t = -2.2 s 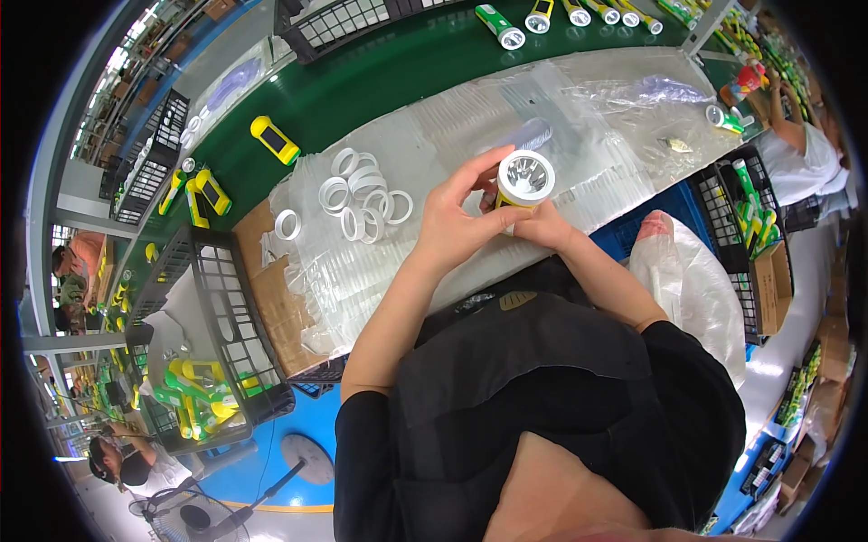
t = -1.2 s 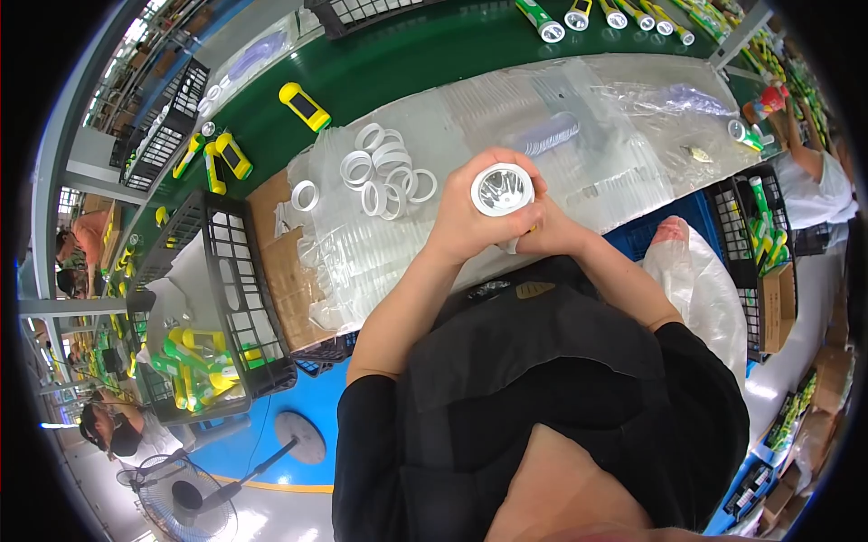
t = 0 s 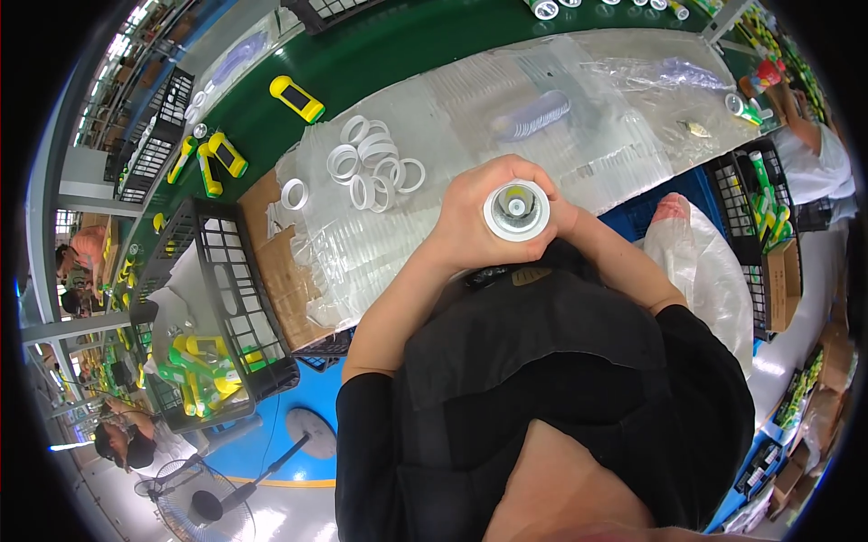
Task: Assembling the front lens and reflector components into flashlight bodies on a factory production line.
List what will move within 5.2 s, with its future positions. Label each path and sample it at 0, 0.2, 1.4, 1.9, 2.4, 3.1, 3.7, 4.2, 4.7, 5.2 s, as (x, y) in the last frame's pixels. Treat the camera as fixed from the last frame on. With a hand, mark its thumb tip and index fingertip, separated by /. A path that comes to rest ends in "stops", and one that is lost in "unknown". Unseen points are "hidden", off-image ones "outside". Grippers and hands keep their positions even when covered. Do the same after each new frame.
green and yellow flashlight: (517, 213) (516, 211) (509, 171) (513, 172) (513, 175) (503, 218) (477, 167) (481, 166) (495, 165) (518, 153)
left hand: (549, 230)/(546, 192) (548, 228)/(546, 190) (516, 155)/(525, 136) (520, 155)/(531, 137) (528, 163)/(536, 140) (524, 231)/(535, 183) (499, 185)/(485, 122) (509, 189)/(489, 127) (537, 191)/(517, 134) (562, 178)/(532, 125)
right hand: (495, 234)/(485, 196) (492, 231)/(485, 193) (482, 194)/(481, 167) (484, 194)/(482, 163) (483, 198)/(481, 164) (489, 256)/(478, 231) (481, 203)/(470, 177) (473, 180)/(476, 151) (476, 178)/(473, 139) (475, 172)/(472, 144)

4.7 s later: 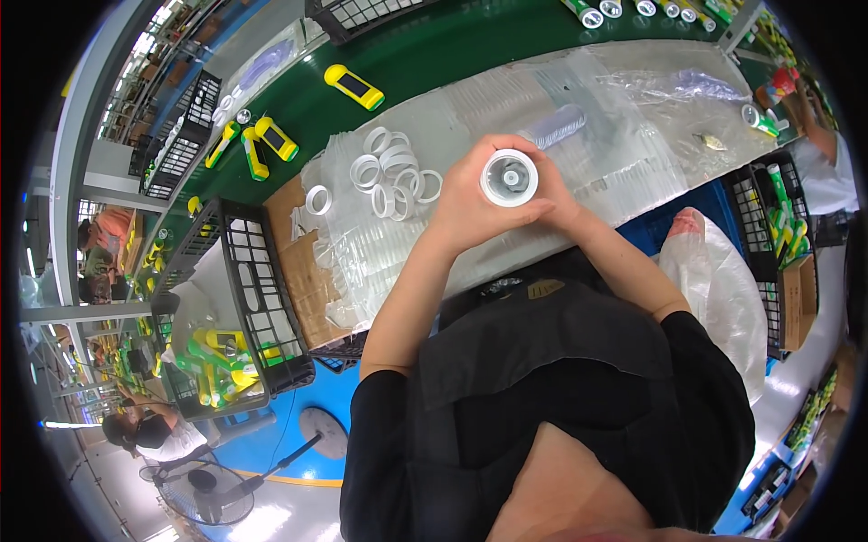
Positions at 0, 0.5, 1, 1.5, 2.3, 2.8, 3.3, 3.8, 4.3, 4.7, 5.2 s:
green and yellow flashlight: (510, 179) (532, 167) (539, 179) (531, 168) (523, 192) (487, 179) (238, 115) (256, 153) stops
green and yellow flashlight: (354, 87) (354, 87) (354, 87) (354, 87) (354, 87) (354, 87) (354, 87) (357, 59) (483, 103) (500, 201) (538, 226)
left hand: (547, 205)/(528, 149) (572, 192)/(542, 140) unknown
right hand: (492, 191)/(489, 153) (491, 185)/(488, 158) (495, 185)/(491, 162) (490, 192)/(484, 167) (489, 189)/(487, 160) (481, 211)/(467, 167) (474, 98)/(473, 85) (386, 82)/(380, 52) (497, 149)/(503, 89) (504, 220)/(511, 164) (526, 200)/(510, 183)

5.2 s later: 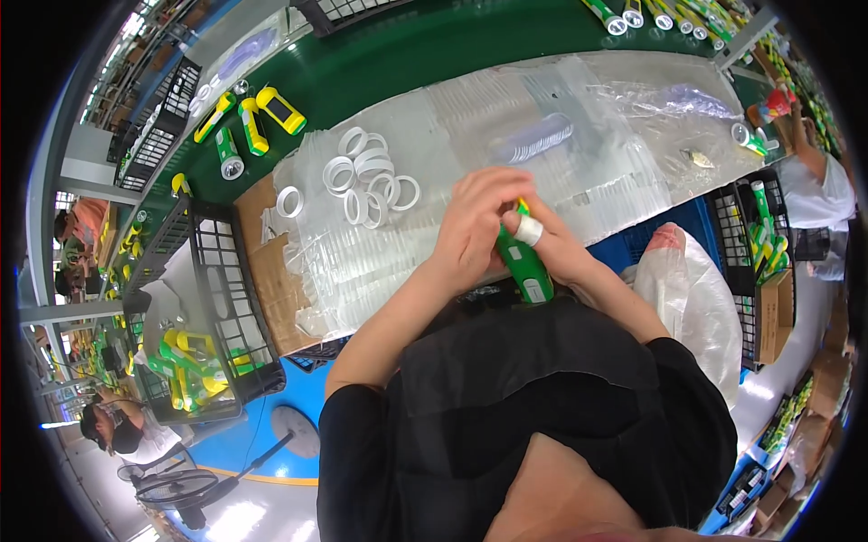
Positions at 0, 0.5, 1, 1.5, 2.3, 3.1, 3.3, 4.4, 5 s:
green and yellow flashlight: (523, 260) (549, 231) (500, 267) (439, 194) (455, 188) (477, 198) (482, 199) (490, 183) (483, 178)
white plastic ring: (289, 202) (289, 202) (289, 202) (289, 202) (396, 149) (480, 149) (498, 150) (518, 128) (509, 129)
left hand: (500, 208)/(520, 183) (501, 163)/(493, 127) (475, 238)/(496, 201) (314, 183)/(278, 163) (407, 182)/(389, 160) (486, 201)/(476, 150) (511, 190)/(494, 148) (522, 174)/(508, 138) (518, 172)/(501, 140)
right hand: (506, 214)/(489, 193) (550, 197)/(520, 177) (485, 239)/(460, 218) (452, 181)/(427, 152) (445, 185)/(428, 148) (504, 177)/(490, 126) (529, 168)/(492, 129) (512, 158)/(529, 118) (508, 147)/(523, 114)

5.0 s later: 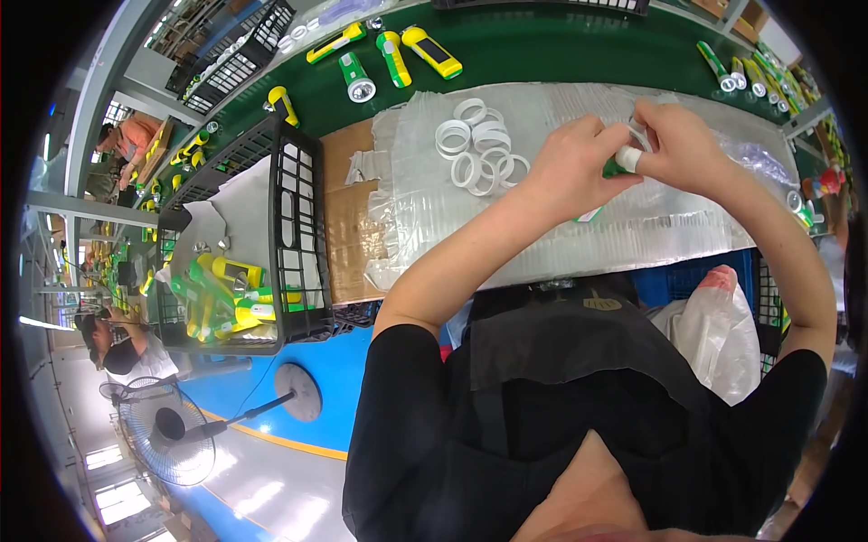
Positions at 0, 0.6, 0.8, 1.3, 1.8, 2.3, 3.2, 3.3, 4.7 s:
green and yellow flashlight: (609, 172) (592, 176) (583, 181) (597, 211) (386, 34) (338, 84) stops
green and yellow flashlight: (431, 51) (431, 51) (431, 51) (431, 51) (431, 51) (468, 22) (651, 266) (657, 267) (619, 209)
white plastic ring: (637, 138) (603, 140) (592, 154) (604, 167) (354, 61) (337, 103) stops
left hand: (629, 178)/(626, 146) (608, 176)/(595, 135) (612, 176)/(593, 126) (630, 195)/(641, 135) (374, 50)/(355, 53) (406, 57)/(392, 48) (613, 216)/(631, 208) (617, 211)/(635, 201) (570, 188)/(579, 153)
right hand: (628, 154)/(642, 131) (569, 205)/(583, 163) (557, 205)/(569, 178) (569, 249)/(572, 226) (483, 62)/(488, 40) (460, 54)/(466, 37) (587, 223)/(569, 211) (593, 220)/(574, 207) (581, 187)/(562, 162)

